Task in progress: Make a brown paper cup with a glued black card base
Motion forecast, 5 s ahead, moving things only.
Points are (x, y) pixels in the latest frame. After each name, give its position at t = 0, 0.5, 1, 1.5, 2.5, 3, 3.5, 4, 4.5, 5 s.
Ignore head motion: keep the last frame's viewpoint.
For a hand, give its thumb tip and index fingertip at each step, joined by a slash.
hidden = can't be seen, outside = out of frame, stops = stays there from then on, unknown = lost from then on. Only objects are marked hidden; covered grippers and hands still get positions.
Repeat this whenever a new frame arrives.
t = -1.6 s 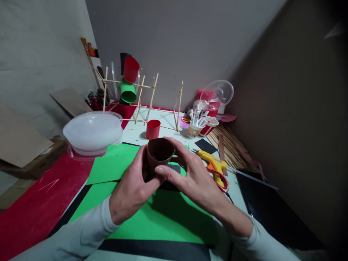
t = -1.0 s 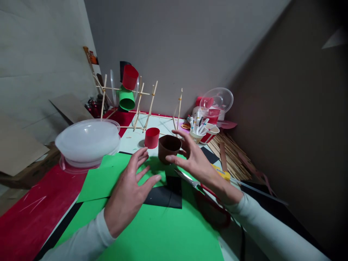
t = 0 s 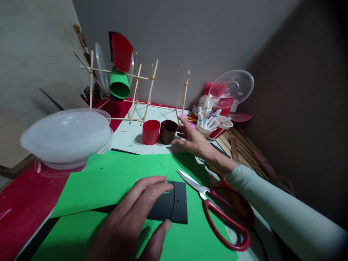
brown paper cup: (168, 132) (163, 137) (166, 138) (171, 131) (171, 131) (171, 131) (171, 131) (170, 126) (241, 190) (241, 196)
small red paper cup: (151, 132) (151, 132) (151, 132) (151, 132) (155, 137) (157, 137) (158, 136) (165, 131) (176, 124) (176, 124)
left hand: (157, 214)/(172, 187) (160, 218)/(176, 202) (160, 220)/(176, 205) (156, 197)/(165, 191) (165, 132)/(160, 125) (167, 131)/(163, 125) (166, 132)/(164, 127) (165, 129)/(166, 125) (242, 204)/(239, 202) (253, 211)/(265, 219)
right hand: (172, 141)/(176, 116) (158, 131)/(158, 132) (161, 131)/(162, 132) (201, 164)/(193, 158) (228, 183)/(219, 194) (221, 182)/(215, 194) (217, 177)/(209, 181) (219, 179)/(211, 183) (224, 217)/(213, 160) (215, 218)/(209, 176)

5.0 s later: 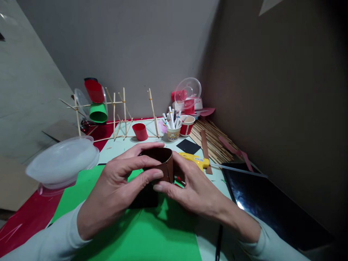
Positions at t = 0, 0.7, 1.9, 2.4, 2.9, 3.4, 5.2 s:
brown paper cup: (159, 165) (157, 170) (151, 156) (162, 171) (164, 172) (167, 171) (128, 138)
left hand: (161, 171)/(166, 173) (163, 172)/(167, 177) (167, 172)/(154, 145) (180, 190)/(174, 160) (176, 183)/(176, 173) (182, 198)/(178, 157) (130, 138)/(127, 135)
right hand: (152, 186)/(152, 160) (151, 191)/(156, 177) (165, 162)/(161, 141) (151, 181)/(157, 146) (156, 175)/(157, 157) (151, 186)/(163, 140) (168, 161)/(169, 137)

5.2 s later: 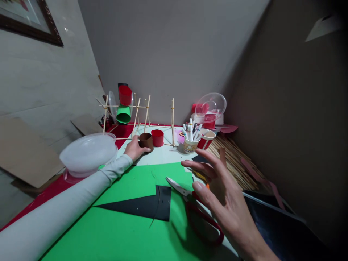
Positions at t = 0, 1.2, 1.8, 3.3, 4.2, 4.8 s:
red-handled scissors: (195, 207) (186, 194) (142, 231) (181, 186) (182, 176) (182, 176)
cut green paper piece: (126, 187) (126, 187) (126, 187) (126, 187) (117, 185) (112, 190)
left hand: (147, 142)/(145, 138) (140, 184)/(138, 185) (129, 229)/(137, 203) (129, 200)/(138, 174) (124, 196)/(137, 187) (117, 197)/(136, 190)
right hand: (194, 178)/(196, 152) (200, 195)/(200, 200) (163, 241)/(149, 216) (184, 191)/(182, 189) (152, 233)/(154, 199) outside

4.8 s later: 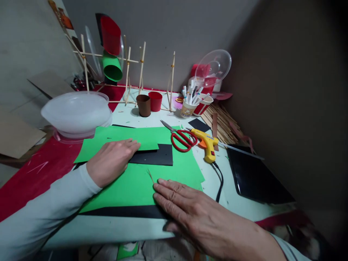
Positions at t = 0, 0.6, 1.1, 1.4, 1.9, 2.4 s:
black card piece: (152, 157) (141, 171) (111, 216) (110, 207) (132, 175) (154, 158)
cut green paper piece: (120, 145) (121, 145) (125, 141) (122, 141) (129, 135) (137, 137)
left hand: (123, 153)/(139, 148) (129, 154)/(146, 147) (141, 155)/(147, 147) (140, 152)/(144, 144) (117, 133)/(132, 125) (138, 151)/(157, 143)
right hand: (166, 227)/(152, 196) (120, 251)/(121, 204) outside (109, 258)/(94, 234) (157, 186)/(147, 182) (174, 152)/(171, 138)

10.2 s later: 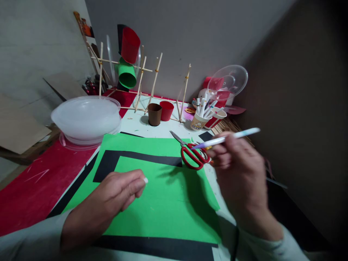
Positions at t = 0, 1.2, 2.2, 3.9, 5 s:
white marker with purple tip: (227, 138) (192, 156) (160, 171) (172, 209) (170, 179)
white marker cap: (145, 181) (152, 176) (138, 172) hidden hidden
left hand: (151, 175)/(138, 200) (154, 175)/(151, 189) (143, 174)/(146, 178) unknown
right hand: (215, 142)/(213, 144) (195, 151)/(191, 151) (172, 164)/(167, 162) (170, 212)/(161, 211) (156, 170)/(150, 176)

